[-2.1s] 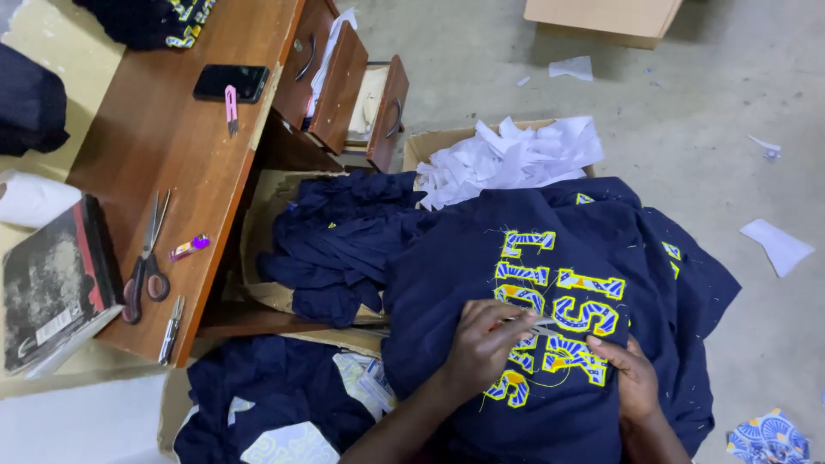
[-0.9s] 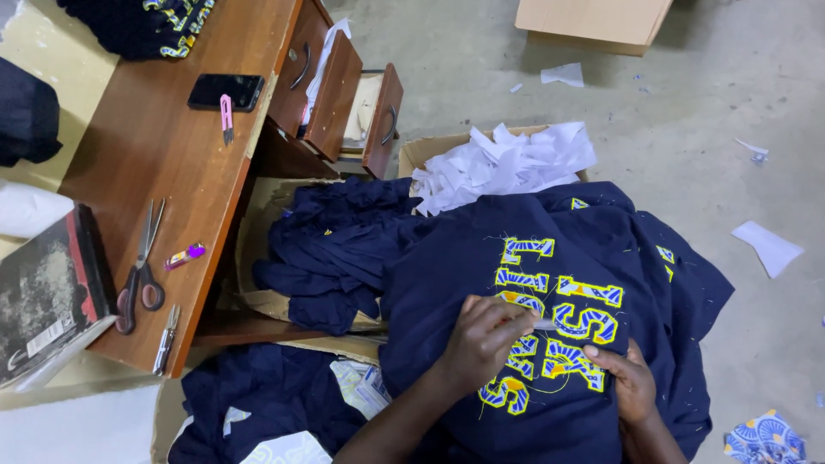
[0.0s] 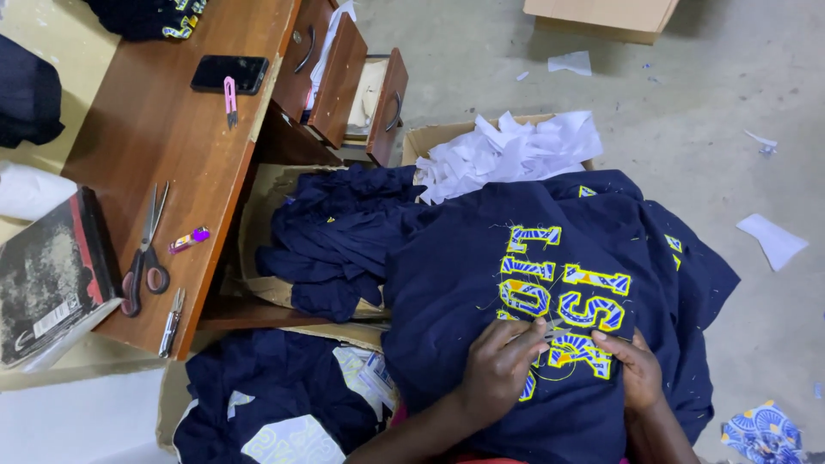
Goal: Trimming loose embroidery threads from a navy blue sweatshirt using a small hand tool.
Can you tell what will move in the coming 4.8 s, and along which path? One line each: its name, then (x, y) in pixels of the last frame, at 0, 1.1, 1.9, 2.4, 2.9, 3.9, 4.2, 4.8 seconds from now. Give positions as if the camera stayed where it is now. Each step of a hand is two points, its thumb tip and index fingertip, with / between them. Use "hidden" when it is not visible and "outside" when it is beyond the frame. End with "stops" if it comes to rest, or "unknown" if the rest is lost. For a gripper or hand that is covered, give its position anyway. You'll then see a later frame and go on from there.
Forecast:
small metal thread snips with red handle: (547, 329) (536, 325) (547, 327) (547, 330) (548, 327) (546, 322) (550, 319) (559, 302)
left hand: (541, 344)/(545, 321) (527, 332)/(527, 312) (546, 345)/(536, 320) (546, 350)/(535, 328) (543, 345)/(538, 325) (543, 339)/(535, 319) (542, 337)/(541, 317) (544, 312)/(550, 292)
right hand: (590, 360)/(598, 334) (602, 348)/(603, 316) (593, 357)/(594, 321) (593, 357)/(589, 324) (599, 357)/(597, 315) (598, 360)/(594, 318) stops

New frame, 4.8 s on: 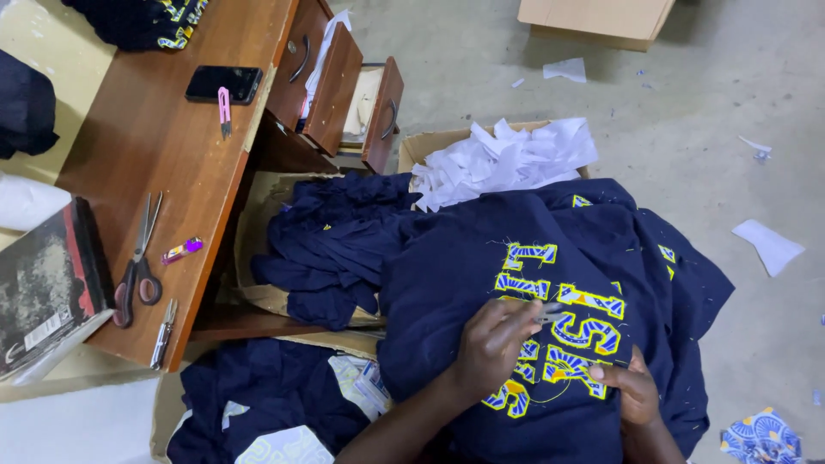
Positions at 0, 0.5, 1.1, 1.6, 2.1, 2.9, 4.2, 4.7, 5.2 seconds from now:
small metal thread snips with red handle: (547, 313) (537, 295) (557, 289) (561, 291) (547, 289) (514, 291) (549, 291) (548, 290) (543, 303)
left hand: (533, 323)/(537, 303) (522, 309)/(527, 287) (547, 298)/(553, 279) (547, 298)/(558, 281) (536, 303)/(542, 279) (511, 296)/(530, 290) (534, 290)/(546, 280) (536, 288)/(543, 279) (533, 317)/(533, 296)
right hand: (589, 368)/(586, 331) (562, 311)/(559, 293) (570, 316)/(572, 299) (573, 313)/(572, 298) (586, 310)/(584, 305) (601, 300)/(578, 292) (583, 315)/(574, 299) (580, 315)/(568, 298) (581, 314)/(575, 296)

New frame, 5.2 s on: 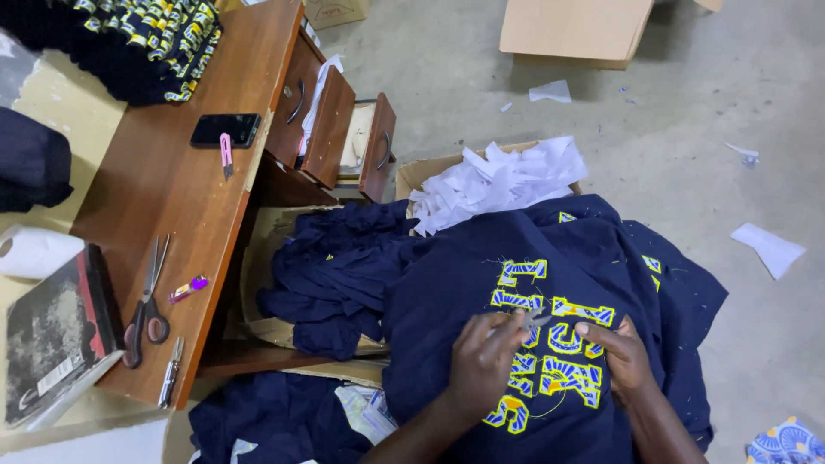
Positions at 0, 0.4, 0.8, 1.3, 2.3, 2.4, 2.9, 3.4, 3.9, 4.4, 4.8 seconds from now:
small metal thread snips with red handle: (532, 318) (546, 311) (546, 314) (547, 311) (511, 324) (514, 321) (513, 326) (514, 328) (511, 327) (513, 335) (522, 349)
left hand: (525, 333)/(523, 312) (541, 326)/(538, 307) (545, 327)/(537, 308) (542, 325)/(540, 308) (508, 339)/(514, 320) (508, 329)/(511, 314) (509, 336)/(515, 326) (509, 334)/(515, 322) (516, 336)/(516, 321) (513, 350)/(506, 327) (527, 368)/(517, 344)
right hand: (575, 328)/(568, 310) (573, 330)/(566, 314) (573, 331)/(567, 311) (576, 330)/(570, 311) (592, 341)/(572, 325) (593, 340)/(572, 326) (594, 342)/(581, 326) (595, 343)/(582, 327) (593, 341)/(581, 321) (592, 340)/(579, 324) (594, 345)/(576, 325)

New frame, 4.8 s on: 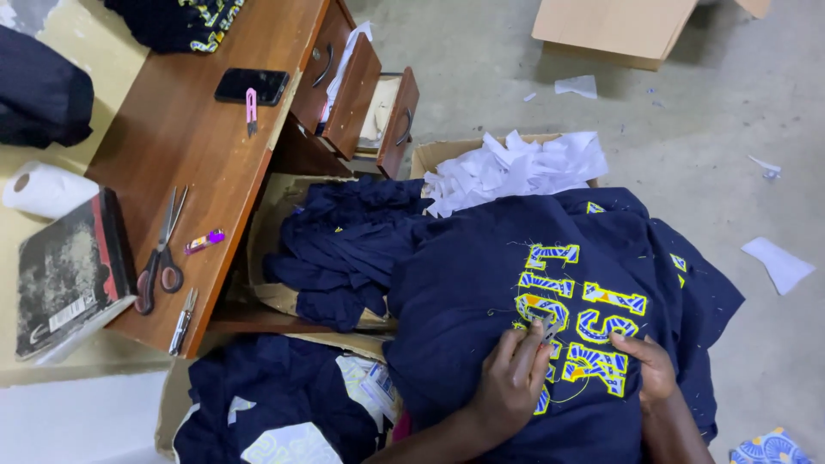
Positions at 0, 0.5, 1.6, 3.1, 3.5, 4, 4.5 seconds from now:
small metal thread snips with red handle: (545, 329) (547, 330) (548, 328) (540, 312) (540, 305) (544, 310) (548, 312)
left hand: (548, 348)/(541, 323) (547, 345)/(544, 327) (548, 340)/(548, 317) (534, 322)/(537, 301) (537, 315)/(539, 291) (544, 319)/(545, 298) (545, 323)/(548, 307)
right hand: (610, 335)/(592, 315) (612, 339)/(597, 321) (609, 341)/(598, 316) (614, 350)/(597, 325) stops

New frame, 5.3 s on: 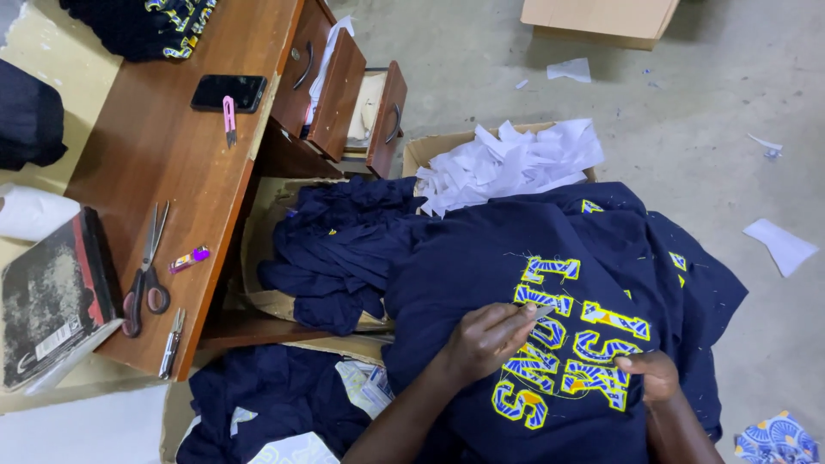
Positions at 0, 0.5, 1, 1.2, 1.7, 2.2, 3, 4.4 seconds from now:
small metal thread snips with red handle: (539, 313) (540, 344) (560, 345) (561, 346) (576, 334) (600, 364) (565, 391) (582, 399)
left hand: (532, 321)/(532, 310) (542, 349)/(541, 330) (555, 359)/(554, 341) (554, 358)/(553, 342) (567, 346)/(572, 329) (591, 378)/(594, 360) (563, 403)/(559, 381) (578, 413)/(575, 390)
right hand: (618, 359)/(599, 330) (610, 339)/(597, 320) (607, 350)/(597, 320) (606, 350)/(596, 319) (619, 333)/(604, 322) (624, 332)/(605, 325) (603, 371)/(610, 347) (613, 376)/(607, 359)

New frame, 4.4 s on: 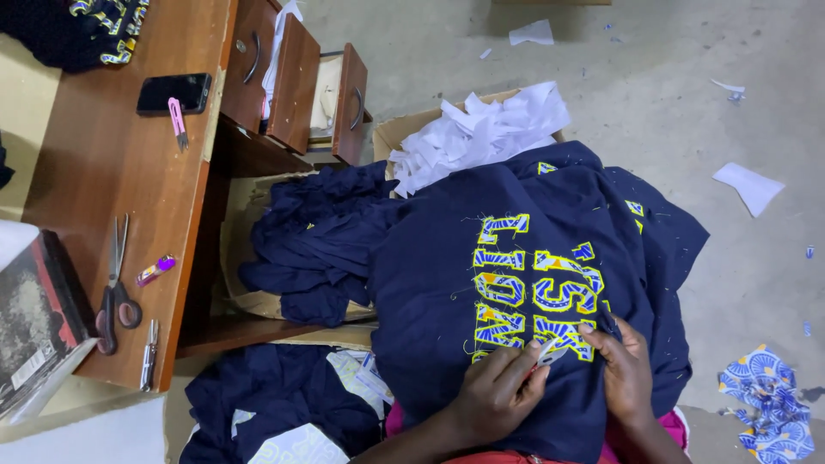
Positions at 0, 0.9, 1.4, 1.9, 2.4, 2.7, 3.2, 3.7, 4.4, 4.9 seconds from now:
small metal thread snips with red handle: (547, 353) (518, 324) (511, 341) (490, 336) (518, 329) (523, 328) (517, 323) (506, 326) (519, 328) (524, 327)
left hand: (544, 366)/(538, 345) (519, 336)/(509, 317) (511, 349)/(502, 333) (499, 343)/(492, 322) (520, 337)/(518, 322) (517, 334)/(523, 323) (512, 331)/(513, 317) (511, 329)/(505, 314) (516, 332)/(519, 325) (517, 331)/(522, 324)
right hand: (580, 328)/(575, 312) (585, 328)/(589, 309) (576, 328)/(627, 303) (543, 327)/(540, 326) (551, 313)/(552, 315) (551, 316)/(553, 318) (549, 324)/(545, 316) (539, 317)/(537, 312) (545, 315)/(547, 318) (554, 307)/(555, 315)

